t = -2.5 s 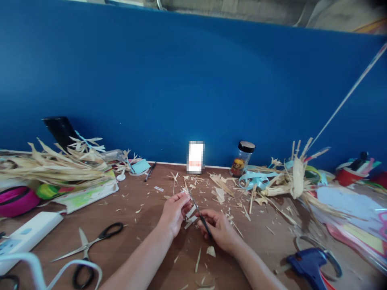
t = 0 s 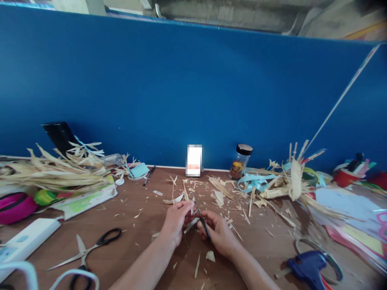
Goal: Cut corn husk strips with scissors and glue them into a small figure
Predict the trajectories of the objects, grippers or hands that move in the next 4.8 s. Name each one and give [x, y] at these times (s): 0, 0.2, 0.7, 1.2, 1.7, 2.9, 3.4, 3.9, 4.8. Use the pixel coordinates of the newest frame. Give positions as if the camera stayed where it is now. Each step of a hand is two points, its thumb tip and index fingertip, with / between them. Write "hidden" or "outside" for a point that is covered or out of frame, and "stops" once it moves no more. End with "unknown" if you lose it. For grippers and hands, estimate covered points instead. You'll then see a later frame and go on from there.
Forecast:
black-handled scissors: [201, 219] [201, 219] [201, 219] [202, 219] [206, 215] [208, 216] [209, 214] [209, 214] [202, 220]
small corn husk piece: [193, 203] [193, 203] [193, 202] [193, 202] [192, 204] [201, 212] [201, 209] [203, 209] [190, 199]
left hand: [196, 202]/[195, 206] [196, 202]/[195, 206] [195, 201]/[194, 207] [195, 202]/[195, 207] [193, 200]/[193, 201] [200, 207]/[200, 207] [201, 208]/[198, 201] [202, 209]/[201, 207] [193, 198]/[193, 206]
right hand: [197, 224]/[194, 219] [198, 223]/[194, 219] [198, 223]/[194, 218] [197, 224]/[194, 220] [201, 217]/[200, 211] [201, 221]/[204, 207] [203, 219]/[206, 208] [202, 221]/[205, 208] [199, 225]/[195, 220]

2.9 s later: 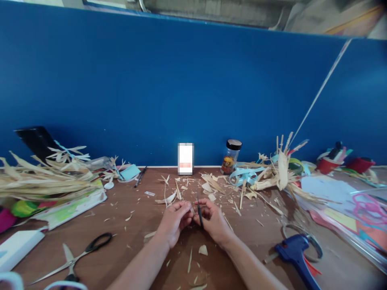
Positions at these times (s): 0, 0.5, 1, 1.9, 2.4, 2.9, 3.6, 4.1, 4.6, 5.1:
black-handled scissors: [200, 212] [201, 210] [200, 210] [193, 217] stops
small corn husk piece: [193, 209] [192, 206] [194, 206] [181, 197] stops
left hand: [192, 204]/[191, 204] [192, 205]/[190, 198] [194, 206]/[192, 204] [184, 196]/[184, 204] [184, 196]/[183, 203] [183, 197]/[182, 205] [183, 195]/[183, 202] [182, 196]/[182, 202] [182, 196]/[183, 201] [183, 197]/[181, 198]
right hand: [192, 218]/[195, 204] [194, 215]/[197, 204] [193, 217]/[197, 205] [190, 222]/[187, 217] stops

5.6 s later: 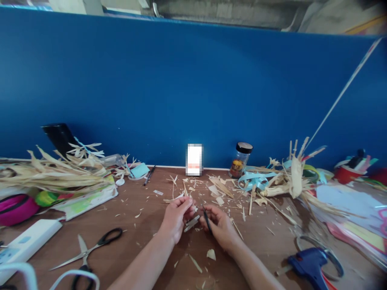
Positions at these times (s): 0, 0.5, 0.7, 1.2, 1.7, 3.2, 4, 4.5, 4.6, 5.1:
black-handled scissors: [206, 216] [209, 210] [209, 209] [214, 206] [215, 207] [203, 217] stops
small corn husk piece: [190, 199] [201, 208] [202, 208] [206, 209] [205, 210] [195, 205] [194, 206] [192, 204] stops
left hand: [194, 199]/[192, 199] [204, 208]/[199, 212] [204, 208]/[198, 212] [206, 208]/[205, 212] [207, 212]/[203, 204] [198, 201]/[195, 209] [196, 201]/[193, 209] [195, 201]/[191, 209] stops
right hand: [200, 218]/[200, 210] [201, 221]/[205, 208] [201, 220]/[205, 207] [206, 214]/[210, 201] [206, 215]/[211, 201] [200, 223]/[196, 215] [201, 222]/[196, 216] stops

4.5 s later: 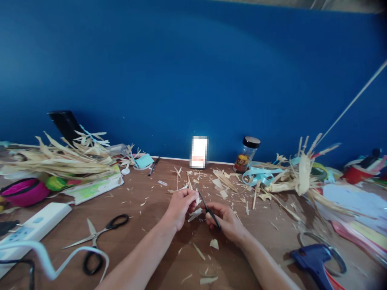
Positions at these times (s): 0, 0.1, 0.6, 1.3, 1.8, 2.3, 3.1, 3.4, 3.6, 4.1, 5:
left hand: [200, 193]/[196, 200] [199, 193]/[195, 200] [198, 193]/[194, 200] [199, 192]/[196, 196] [199, 190]/[197, 196] [198, 189]/[197, 196] [199, 190]/[196, 196] [198, 190]/[196, 196] [198, 190]/[196, 196] [198, 190]/[196, 196] [197, 192]/[195, 188]

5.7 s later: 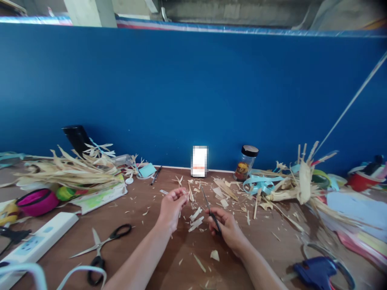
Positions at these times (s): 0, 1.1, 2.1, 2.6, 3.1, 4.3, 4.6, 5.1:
small corn husk piece: [183, 193] [170, 197] stops
small corn husk strip: [196, 213] [199, 211] [198, 201] [198, 202] stops
left hand: [189, 194]/[186, 189] [198, 215]/[198, 214] [201, 201]/[199, 205] stops
right hand: [208, 217]/[205, 213] [211, 214]/[208, 209] [204, 223]/[200, 217] [204, 225]/[199, 219] [203, 225]/[199, 220] [203, 224]/[199, 219] [204, 224]/[199, 219] [205, 219]/[203, 216]

